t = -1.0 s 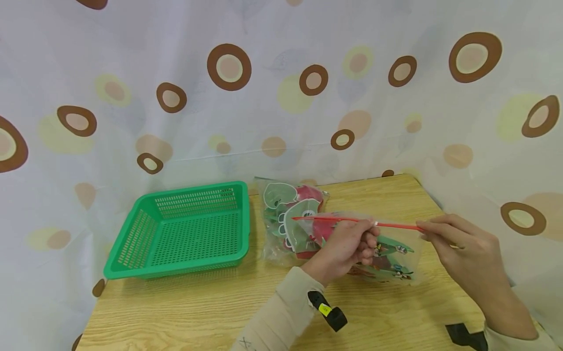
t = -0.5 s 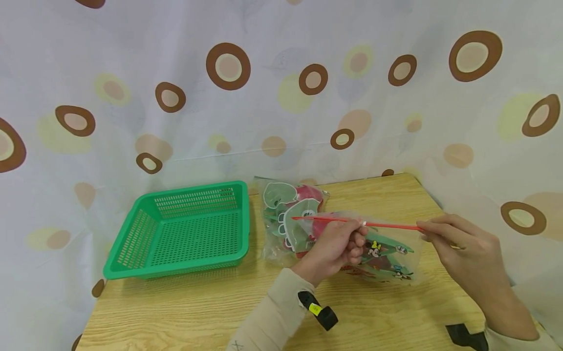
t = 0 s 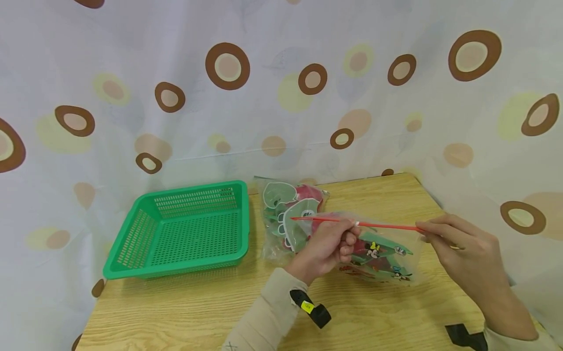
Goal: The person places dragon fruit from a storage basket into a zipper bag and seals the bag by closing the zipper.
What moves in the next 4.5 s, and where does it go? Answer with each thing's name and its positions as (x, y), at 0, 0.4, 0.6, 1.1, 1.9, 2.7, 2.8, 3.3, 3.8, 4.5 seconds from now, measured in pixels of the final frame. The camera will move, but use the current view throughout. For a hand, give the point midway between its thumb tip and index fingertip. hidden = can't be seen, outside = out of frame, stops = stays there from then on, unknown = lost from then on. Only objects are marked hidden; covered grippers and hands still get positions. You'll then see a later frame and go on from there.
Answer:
left hand: (360, 225) (353, 224) (350, 224) (343, 224) (331, 223) (318, 222) (317, 222) (308, 221) (301, 221) (325, 251)

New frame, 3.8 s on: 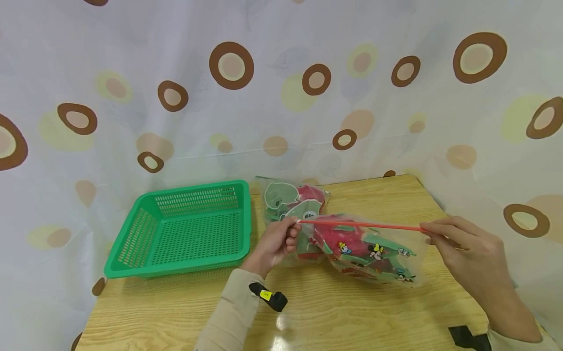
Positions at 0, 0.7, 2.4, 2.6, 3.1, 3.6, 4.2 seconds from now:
clear cartoon-print bag with red zipper, containing dragon fruit: (365, 250) (364, 249) (393, 249) (390, 242) (375, 226) (363, 217) hidden
left hand: (304, 222) (327, 252) (358, 244) (357, 236) (349, 214) (350, 206) unknown
right hand: (424, 227) (422, 226) (408, 255) (408, 249) (395, 224) (390, 204) unknown

